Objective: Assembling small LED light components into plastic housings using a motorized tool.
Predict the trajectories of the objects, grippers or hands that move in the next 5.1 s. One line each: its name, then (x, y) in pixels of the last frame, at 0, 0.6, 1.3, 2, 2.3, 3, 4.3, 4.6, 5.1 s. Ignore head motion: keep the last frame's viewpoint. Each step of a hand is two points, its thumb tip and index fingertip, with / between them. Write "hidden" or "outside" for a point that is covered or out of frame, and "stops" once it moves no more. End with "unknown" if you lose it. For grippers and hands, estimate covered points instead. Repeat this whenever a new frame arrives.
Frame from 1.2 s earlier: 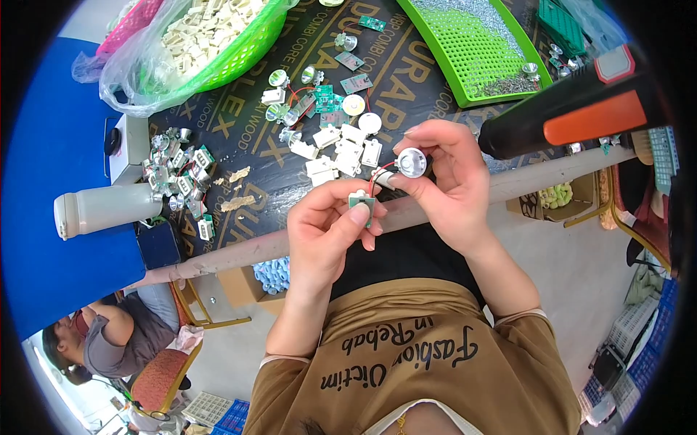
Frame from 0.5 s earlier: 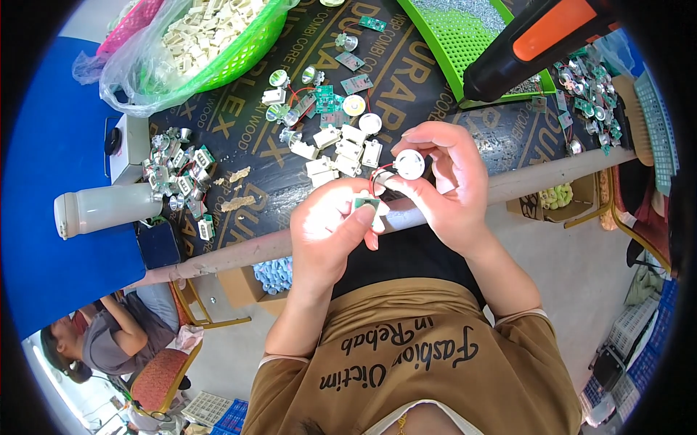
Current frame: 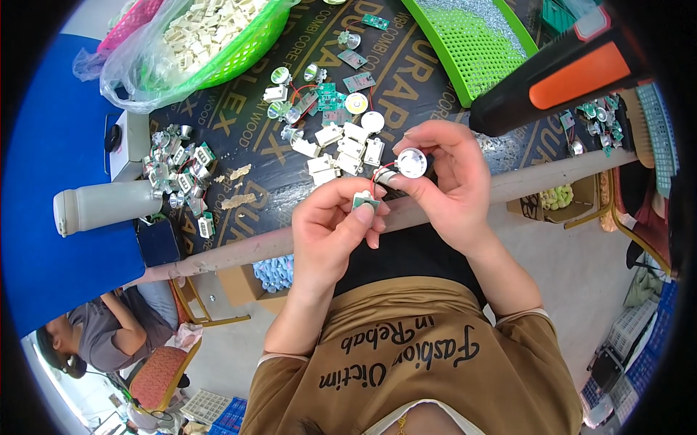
green circuit board with white housing and wired LED reflector: (365, 201) (367, 202) (365, 202) (393, 150) (406, 134) (385, 141) (415, 147) stops
black and orange electric screwdriver: (561, 78) (561, 78) (561, 78) (561, 78) (597, 161) (596, 100) (593, 232) (517, 227) (484, 221)
left hand: (367, 206)/(377, 190) (368, 205)/(378, 189) (375, 201)/(380, 180) (408, 160)/(405, 124) (414, 141)/(413, 110) (391, 149)/(394, 120) (423, 155)/(431, 128) (421, 162)/(431, 130) (421, 166)/(434, 133)
right hand: (397, 175)/(411, 134) (396, 176)/(409, 134) (411, 171)/(419, 132) (581, 171)/(609, 79) (593, 217)/(595, 75) unknown

